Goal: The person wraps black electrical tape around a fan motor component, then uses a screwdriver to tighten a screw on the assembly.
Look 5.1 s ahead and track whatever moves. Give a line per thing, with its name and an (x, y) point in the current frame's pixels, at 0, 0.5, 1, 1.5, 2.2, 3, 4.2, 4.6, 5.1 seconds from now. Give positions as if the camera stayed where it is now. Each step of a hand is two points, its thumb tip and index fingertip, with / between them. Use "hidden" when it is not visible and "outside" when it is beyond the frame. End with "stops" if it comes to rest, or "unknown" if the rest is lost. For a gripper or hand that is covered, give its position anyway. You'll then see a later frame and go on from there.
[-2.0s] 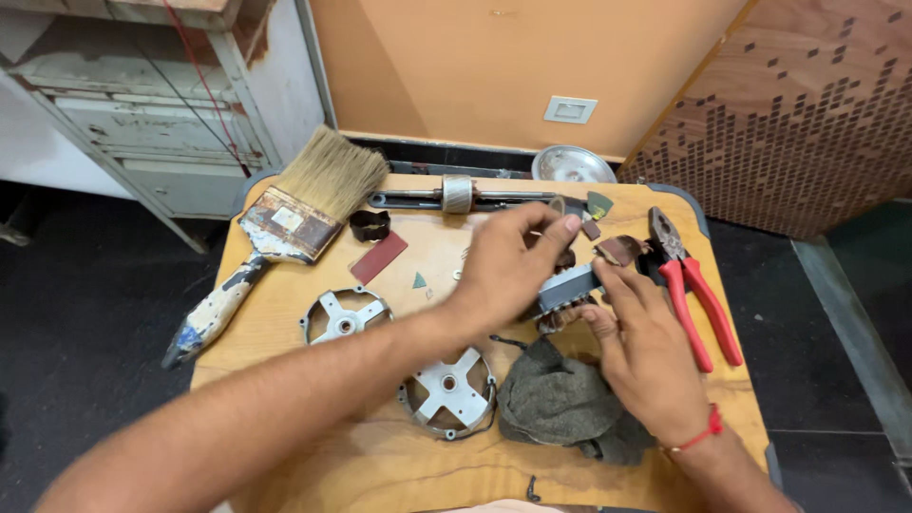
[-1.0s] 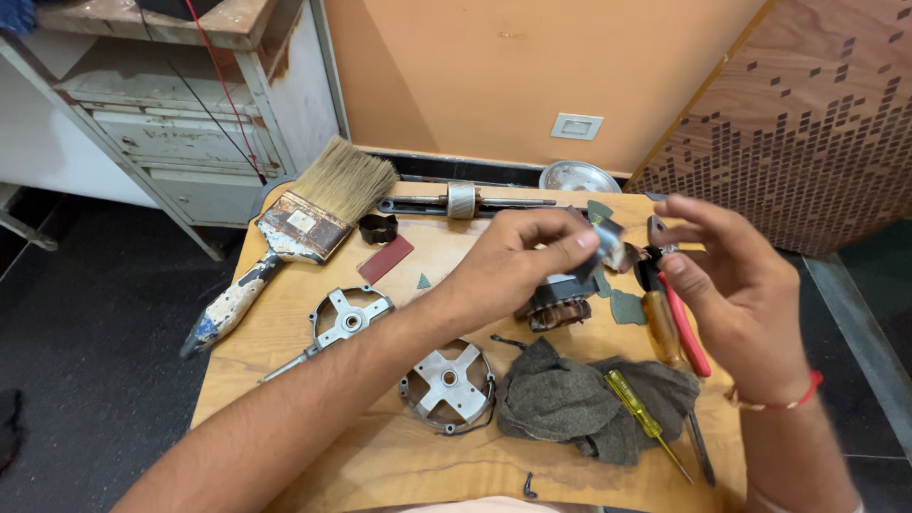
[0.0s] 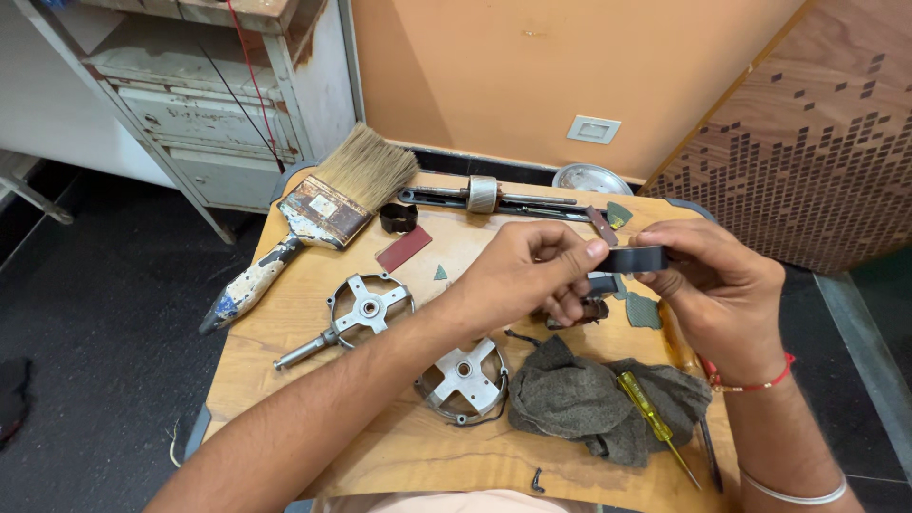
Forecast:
black electrical tape roll: (634, 259) (631, 251) (648, 249) (689, 263) (684, 267) (672, 268) stops
left hand: (597, 247)/(592, 273) (593, 242)/(589, 262) (581, 232)/(574, 253) (573, 262)/(553, 273) (556, 273)/(539, 288) (551, 273)/(536, 287) (549, 276)/(534, 291) (549, 282)/(538, 290) (541, 283)/(531, 273)
right hand: (639, 269)/(645, 236) (639, 273)/(641, 240) (636, 262)/(638, 226) (737, 264)/(698, 283) (645, 262)/(644, 253) (637, 263)/(643, 259) stops

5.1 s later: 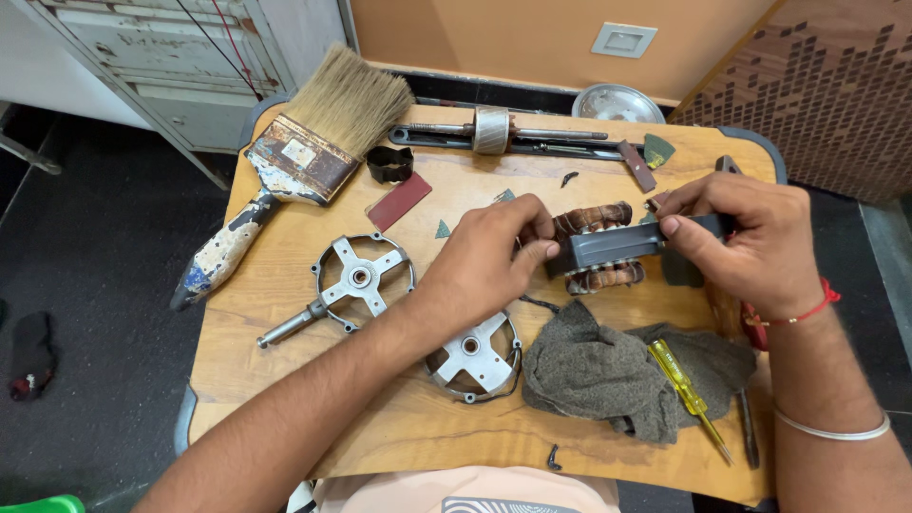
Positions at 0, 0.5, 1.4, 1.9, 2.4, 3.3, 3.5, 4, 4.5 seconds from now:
black electrical tape roll: (708, 227) (710, 224) (700, 227) (697, 229) (694, 232) (697, 228) (695, 232) (689, 229) (683, 229)
left hand: (555, 248)/(543, 235) (600, 293)/(585, 231) (567, 284)/(634, 227) (585, 284)/(576, 248) (553, 265)/(575, 249) (569, 257)/(570, 247) (560, 263)/(561, 252) (558, 266)/(558, 256) (613, 304)/(641, 267)
right hand: (665, 219)/(674, 213) (665, 219)/(676, 213) (661, 219)/(669, 225) (663, 224)/(666, 228) (660, 229)/(662, 229) (664, 231)/(666, 231) (661, 232)/(659, 232) (654, 231)/(655, 235) (648, 234)/(643, 241)

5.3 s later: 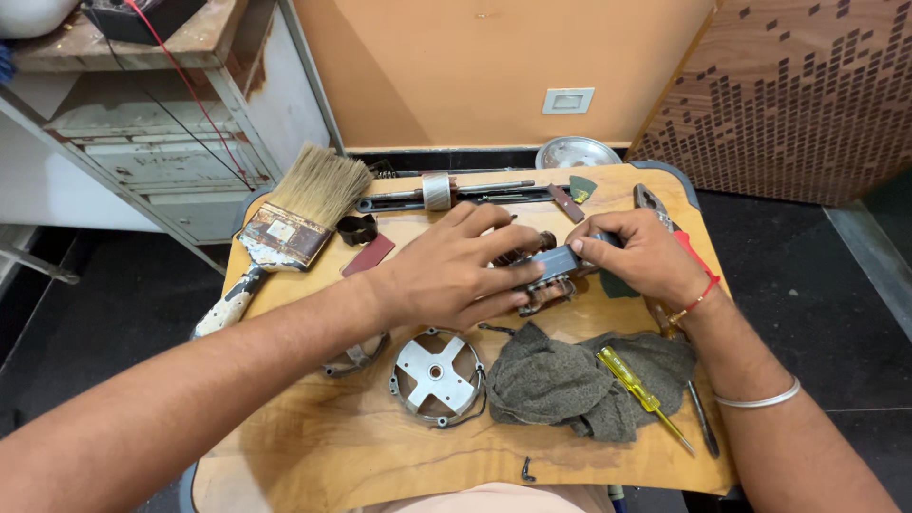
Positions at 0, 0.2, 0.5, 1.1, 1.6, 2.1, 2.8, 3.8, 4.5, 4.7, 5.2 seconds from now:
black electrical tape roll: (606, 239) (604, 238) (607, 239) (604, 240) (609, 241) (608, 242) hidden (592, 228) (511, 227) (529, 231) (539, 232)
motor stator with copper windings: (544, 272) (544, 271) (547, 271) (539, 274) (539, 274) (539, 274) (557, 268) (551, 257) (511, 266) (524, 266) (546, 269)
left hand: (516, 303)/(535, 273) (554, 313)/(569, 253) (553, 314)/(562, 262) (489, 310)/(514, 277) (463, 318)/(481, 291) (489, 292)/(485, 288) (574, 297)/(549, 241) (547, 270)/(552, 213) (482, 270)/(501, 205) (485, 256)/(519, 223) (501, 203)/(518, 180)
right hand: (577, 245)/(577, 254) (576, 244)/(576, 255) (576, 247)/(576, 259) (574, 246)/(571, 258) (577, 248)/(578, 258) (577, 249)/(579, 261) (580, 245)/(577, 261) (598, 249)/(589, 230) (551, 249)/(534, 226) (576, 252)/(560, 210) (547, 318)/(552, 214)

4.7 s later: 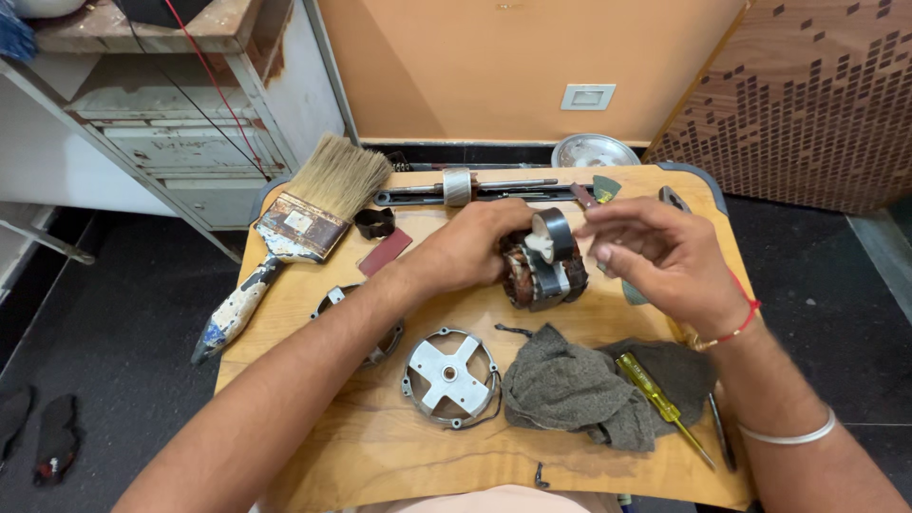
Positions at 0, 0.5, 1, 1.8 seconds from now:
black electrical tape roll: (551, 235) (564, 237) (578, 240) (580, 248)
motor stator with copper windings: (543, 271) (566, 274) (561, 281) (559, 271)
left hand: (505, 259)/(542, 227) (524, 205)/(542, 183) (570, 253)/(580, 212) (543, 242)/(549, 223)
right hand: (602, 259)/(587, 215) (567, 326)/(577, 219) (566, 271)/(586, 207) (566, 266)/(601, 228)

